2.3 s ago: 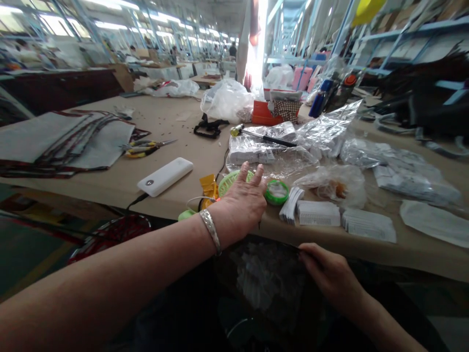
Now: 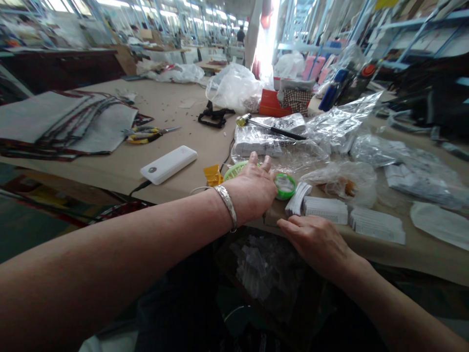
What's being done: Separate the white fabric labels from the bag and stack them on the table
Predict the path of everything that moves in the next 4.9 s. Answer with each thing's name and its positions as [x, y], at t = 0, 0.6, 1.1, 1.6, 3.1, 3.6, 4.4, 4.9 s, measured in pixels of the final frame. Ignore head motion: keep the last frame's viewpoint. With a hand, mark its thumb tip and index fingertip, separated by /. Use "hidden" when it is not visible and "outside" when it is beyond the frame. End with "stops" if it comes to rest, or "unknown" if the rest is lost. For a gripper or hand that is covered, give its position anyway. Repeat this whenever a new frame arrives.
pink-handled metal tweezers: [276, 222] [278, 222] [277, 222] [276, 221] [275, 226] [272, 226] [267, 233] [266, 229]
right hand: [291, 231]/[285, 232] [292, 232]/[285, 231] [290, 232]/[284, 232] [289, 232]/[284, 232] [282, 232]/[277, 230] [278, 232]/[274, 231] [268, 234]/[262, 237] [268, 232]/[264, 233]

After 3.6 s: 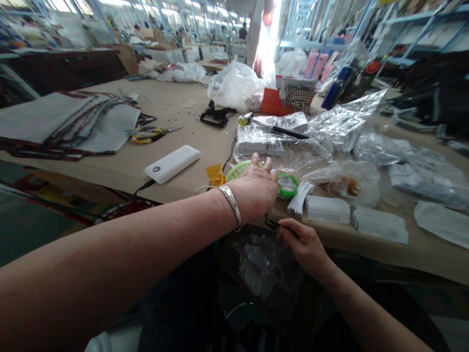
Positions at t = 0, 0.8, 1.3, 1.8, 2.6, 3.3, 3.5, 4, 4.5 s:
right hand: [280, 230]/[276, 230] [270, 233]/[264, 236] [270, 231]/[266, 232] [267, 234]/[262, 229] [269, 235]/[263, 228] [282, 234]/[275, 228] [285, 233]/[277, 226] [287, 232]/[278, 227] [292, 228]/[283, 225]

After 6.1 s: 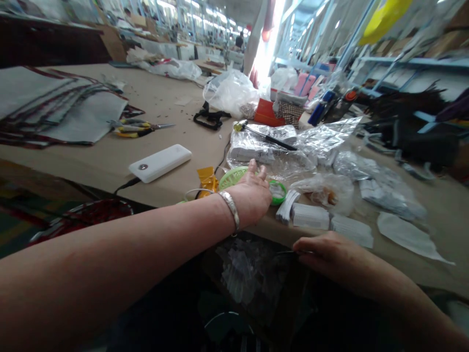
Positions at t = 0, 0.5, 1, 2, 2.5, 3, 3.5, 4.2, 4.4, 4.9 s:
pink-handled metal tweezers: [295, 252] [403, 238] [375, 224] [385, 231] stops
narrow white fabric label: hidden hidden hidden hidden hidden [287, 229] [275, 260] [274, 259] [277, 246] hidden
white fabric label: hidden hidden hidden hidden hidden hidden hidden [301, 243] [275, 271] [277, 267]
left hand: [259, 208]/[266, 196] [251, 194]/[270, 187] [187, 266]/[196, 261] [234, 290]/[235, 295] [249, 290]/[249, 298] [283, 254]/[286, 255] [285, 244]/[285, 245] [285, 249]/[290, 253] [287, 251]/[292, 253] [287, 252]/[287, 252]
right hand: [304, 257]/[299, 261] [409, 243]/[396, 230] [381, 227]/[375, 215] [301, 207]/[302, 210] [290, 228]/[286, 222] [293, 241]/[289, 243] [303, 248]/[300, 233] [307, 250]/[302, 249] [285, 270]/[279, 270] [292, 268]/[287, 261]

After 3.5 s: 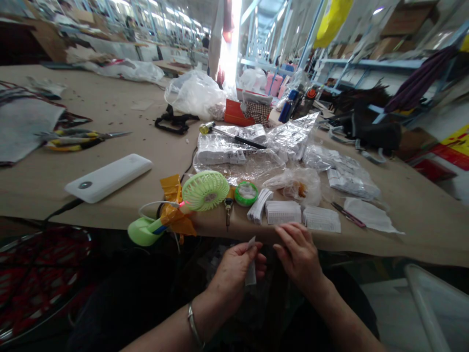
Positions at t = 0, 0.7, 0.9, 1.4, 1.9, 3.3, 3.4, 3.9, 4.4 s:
narrow white fabric label: [251, 265] [249, 264] [250, 251] hidden hidden hidden hidden hidden hidden
white fabric label: hidden [274, 243] [249, 278] [251, 273] [246, 271] hidden hidden hidden hidden
white fabric label: hidden hidden hidden hidden [311, 224] [245, 276] [245, 275] [248, 296] [241, 290]
left hand: [260, 247]/[261, 247] [259, 252]/[264, 255] [260, 254]/[266, 255] [260, 255]/[261, 254] [256, 256]/[258, 258] [250, 255]/[254, 256] [248, 255]/[254, 256] [258, 276]/[263, 289] [253, 272]/[256, 284]
right hand: [278, 247]/[273, 232] [281, 249]/[275, 249] [259, 274]/[253, 276] [267, 271]/[261, 265] [320, 240]/[317, 229] [252, 280]/[243, 278] [254, 281]/[246, 273] [260, 283]/[243, 265] [252, 269]/[245, 250]

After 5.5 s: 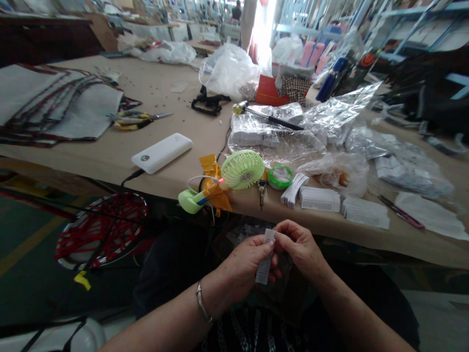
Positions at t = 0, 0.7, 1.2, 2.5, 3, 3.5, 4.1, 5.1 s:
white fabric label: [265, 257] [259, 218] [260, 216] hidden hidden hidden hidden hidden
narrow white fabric label: hidden hidden hidden [294, 200] [294, 214] [288, 232] [291, 238] hidden
white fabric label: hidden hidden hidden hidden hidden hidden [301, 231] [287, 241]
left hand: [277, 241]/[278, 255] [257, 219]/[261, 223] [257, 214]/[262, 221] [258, 236]/[262, 238] [295, 219]/[300, 226] [296, 225]/[296, 228] [301, 226]/[303, 229] [294, 231]/[296, 237]
right hand: [274, 235]/[275, 238] [264, 218]/[264, 222] [264, 214]/[264, 219] [297, 212]/[292, 209] [297, 235]/[291, 233] [311, 220]/[311, 204] [307, 235]/[302, 236] [362, 231]/[357, 223]

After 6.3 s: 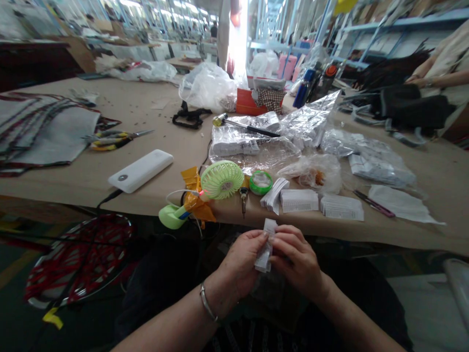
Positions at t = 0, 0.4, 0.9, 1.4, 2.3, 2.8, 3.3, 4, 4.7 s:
white fabric label: [265, 246] [270, 258] [266, 261] [262, 260] [253, 237] [244, 224] [244, 223] hidden hidden
narrow white fabric label: hidden hidden hidden hidden hidden hidden hidden [276, 204] [272, 233]
left hand: [273, 234]/[275, 236] [275, 241]/[283, 251] [274, 246]/[280, 258] [270, 247]/[275, 256] [258, 241]/[262, 247] [241, 225]/[246, 228] [241, 221]/[246, 225] [239, 236]/[241, 230] [274, 225]/[277, 231]
right hand: [275, 253]/[271, 243] [277, 247]/[266, 234] [273, 248]/[265, 232] [272, 244]/[266, 231] [258, 233]/[260, 237] [248, 223]/[248, 227] [249, 220]/[247, 225] [276, 220]/[275, 214] [279, 250]/[272, 248]

